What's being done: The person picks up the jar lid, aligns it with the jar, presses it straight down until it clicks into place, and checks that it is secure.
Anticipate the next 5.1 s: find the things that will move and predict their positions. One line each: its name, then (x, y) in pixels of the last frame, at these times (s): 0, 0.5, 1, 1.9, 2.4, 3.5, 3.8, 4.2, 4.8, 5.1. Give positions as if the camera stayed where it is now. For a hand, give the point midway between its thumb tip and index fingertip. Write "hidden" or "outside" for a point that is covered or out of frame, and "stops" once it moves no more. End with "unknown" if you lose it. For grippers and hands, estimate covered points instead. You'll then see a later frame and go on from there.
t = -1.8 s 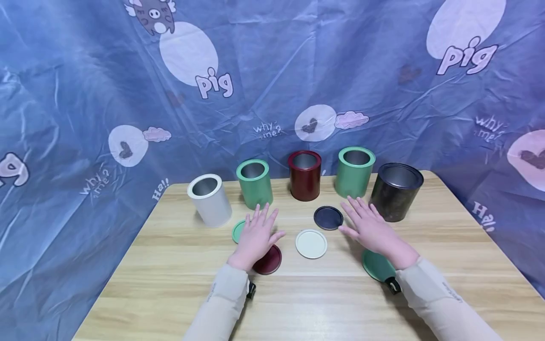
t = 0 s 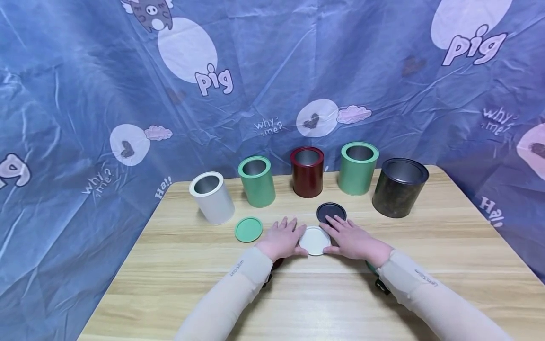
white round lid: (314, 241) (314, 241) (314, 241) (314, 241) (314, 240) (300, 224) (291, 220) (275, 211) (245, 197) (234, 193)
left hand: (313, 242) (310, 244) (309, 244) (309, 245) (309, 245) (297, 228) (286, 223) (268, 214) (240, 202) (227, 198)
right hand: (328, 239) (329, 243) (329, 243) (329, 244) (330, 243) (317, 223) (307, 219) (289, 211) (261, 196) (249, 191)

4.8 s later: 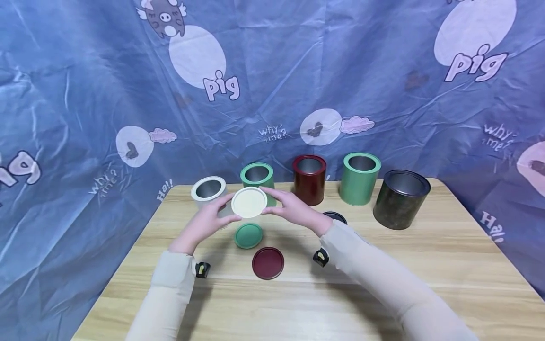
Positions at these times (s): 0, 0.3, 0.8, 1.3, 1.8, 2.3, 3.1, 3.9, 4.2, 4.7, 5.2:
white round lid: (249, 202) (237, 197) (221, 186) (212, 182) (206, 182) (207, 184) (208, 186) (208, 185) (208, 185) (208, 190) (209, 191)
left hand: (243, 207) (230, 202) (215, 191) (207, 186) (200, 186) (201, 188) (201, 191) (202, 189) (203, 189) (202, 193) (201, 194)
right hand: (264, 201) (252, 195) (236, 184) (225, 180) (219, 180) (219, 182) (220, 185) stops

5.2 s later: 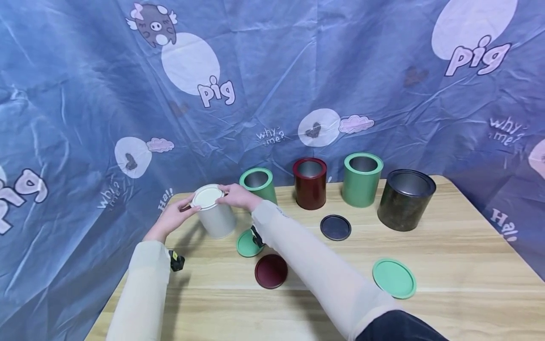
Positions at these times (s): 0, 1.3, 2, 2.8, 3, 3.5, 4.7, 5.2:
left hand: (200, 200) (201, 201) (200, 201) (198, 200) (199, 202) (202, 215) (240, 238) (245, 240)
right hand: (220, 193) (219, 194) (220, 194) (223, 190) (225, 194) (232, 202) (260, 220) (262, 227)

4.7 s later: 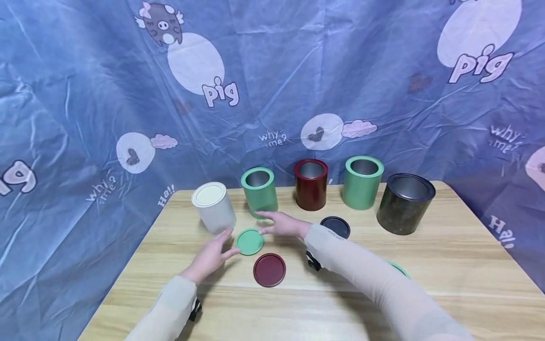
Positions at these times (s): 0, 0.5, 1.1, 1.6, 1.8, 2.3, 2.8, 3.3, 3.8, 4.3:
right hand: (260, 224) (262, 231) (263, 237) unknown

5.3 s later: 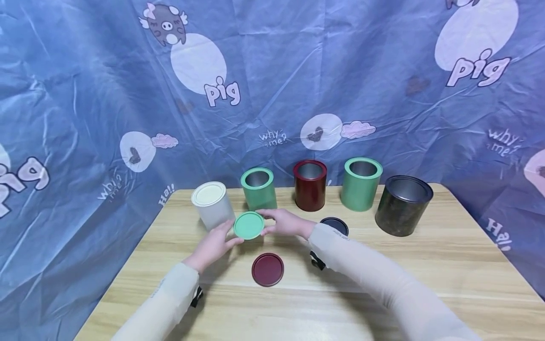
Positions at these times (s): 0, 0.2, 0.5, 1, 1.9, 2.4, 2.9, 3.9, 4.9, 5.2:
small green round lid: (249, 225) (250, 223) (253, 218) (256, 207) (257, 182) (257, 175) (257, 171) (255, 172) (258, 175) (258, 176)
left hand: (243, 230) (245, 227) (247, 223) (249, 210) (250, 185) (250, 177) (251, 172) (251, 175) stops
right hand: (261, 224) (264, 222) (266, 218) (270, 206) (272, 180) (272, 174) (271, 169) (268, 171) stops

